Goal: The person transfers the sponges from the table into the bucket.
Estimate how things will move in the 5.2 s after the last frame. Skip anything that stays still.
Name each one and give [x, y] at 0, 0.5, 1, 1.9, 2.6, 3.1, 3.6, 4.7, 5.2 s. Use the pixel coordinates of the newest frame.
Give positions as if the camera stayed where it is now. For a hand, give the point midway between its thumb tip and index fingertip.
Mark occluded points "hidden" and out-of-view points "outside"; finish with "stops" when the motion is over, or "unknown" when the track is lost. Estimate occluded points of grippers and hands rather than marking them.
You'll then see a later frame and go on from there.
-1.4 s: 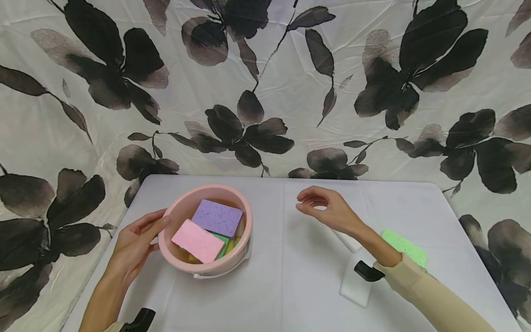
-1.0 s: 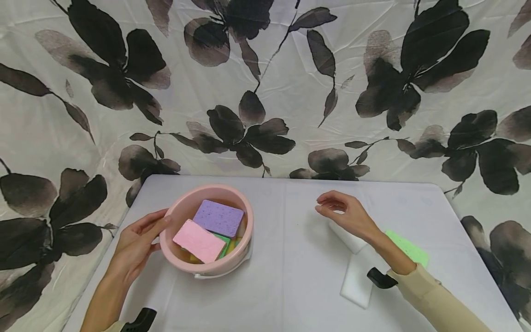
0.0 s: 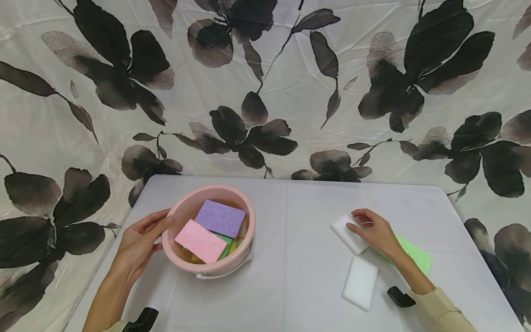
white sponge: [352, 234] [351, 234] [350, 233] [330, 212] [305, 198] [279, 191] [255, 189] [221, 210] [217, 215]
right hand: [341, 218] [339, 223] [340, 220] [327, 200] [303, 186] [277, 178] [254, 177] [217, 198] [210, 204]

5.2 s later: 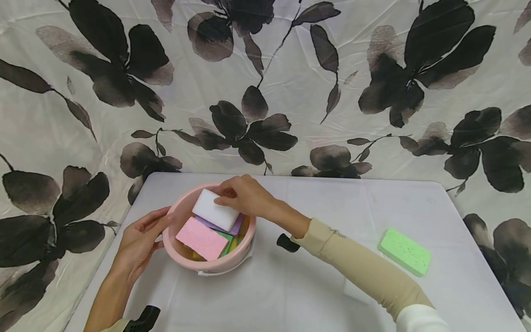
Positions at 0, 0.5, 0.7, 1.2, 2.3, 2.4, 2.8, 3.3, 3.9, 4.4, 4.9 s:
white sponge: [356, 289] [356, 289] [356, 289] [356, 289] [356, 289] [356, 289] [356, 289] [356, 289] [360, 279] [359, 279] [355, 273]
right hand: [210, 198] [233, 194] [243, 193] [263, 197] [311, 211] [315, 213] [328, 224] [342, 238] [352, 258] [352, 263] [351, 251]

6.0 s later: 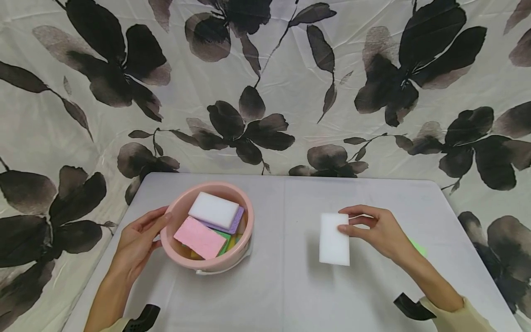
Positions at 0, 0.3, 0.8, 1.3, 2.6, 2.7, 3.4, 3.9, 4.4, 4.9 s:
white sponge: [334, 239] [326, 230] [309, 217] [287, 211] [225, 215] [222, 216] [205, 233] stops
right hand: [331, 220] [323, 211] [306, 199] [284, 191] [219, 195] [216, 197] [197, 213] [199, 208] [221, 206] [244, 202]

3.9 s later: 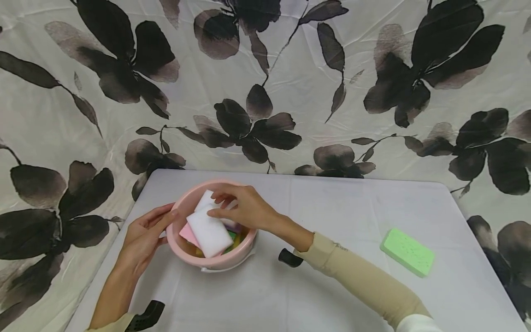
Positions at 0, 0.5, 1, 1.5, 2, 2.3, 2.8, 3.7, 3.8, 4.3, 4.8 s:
light green sponge: [407, 252] [407, 252] [407, 252] [407, 252] [407, 252] [407, 252] [407, 252] [407, 252] [407, 252] [421, 253] [424, 258]
right hand: [205, 205] [226, 205] [249, 201] [276, 199] [305, 198] [322, 199] [354, 204] [392, 227] [393, 229] [394, 236] [394, 239]

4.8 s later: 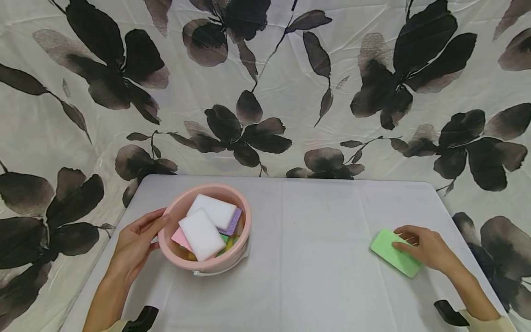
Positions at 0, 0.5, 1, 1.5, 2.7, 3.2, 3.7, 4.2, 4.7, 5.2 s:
light green sponge: [397, 253] [393, 249] [379, 232] [364, 222] [308, 197] [283, 192] [258, 194] [236, 201] [222, 207] hidden
right hand: [383, 238] [384, 236] [374, 221] [360, 210] [307, 187] [282, 182] [257, 182] [235, 188] [222, 194] unknown

